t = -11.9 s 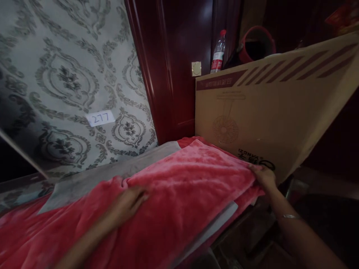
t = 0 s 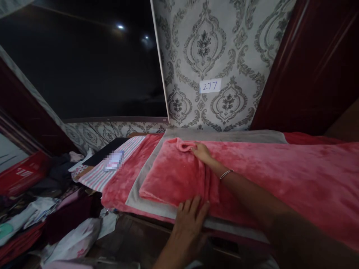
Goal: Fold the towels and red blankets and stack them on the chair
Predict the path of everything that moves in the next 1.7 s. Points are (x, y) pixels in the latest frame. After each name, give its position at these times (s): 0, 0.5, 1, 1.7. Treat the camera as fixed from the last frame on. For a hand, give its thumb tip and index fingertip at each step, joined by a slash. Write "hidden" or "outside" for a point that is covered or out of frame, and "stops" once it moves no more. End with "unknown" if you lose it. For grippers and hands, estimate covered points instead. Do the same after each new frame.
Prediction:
left hand: (206, 225)/(209, 202) (184, 203)/(194, 192) (205, 205)/(208, 194) (207, 207)/(213, 199)
right hand: (191, 150)/(190, 144) (193, 142)/(194, 143) unknown

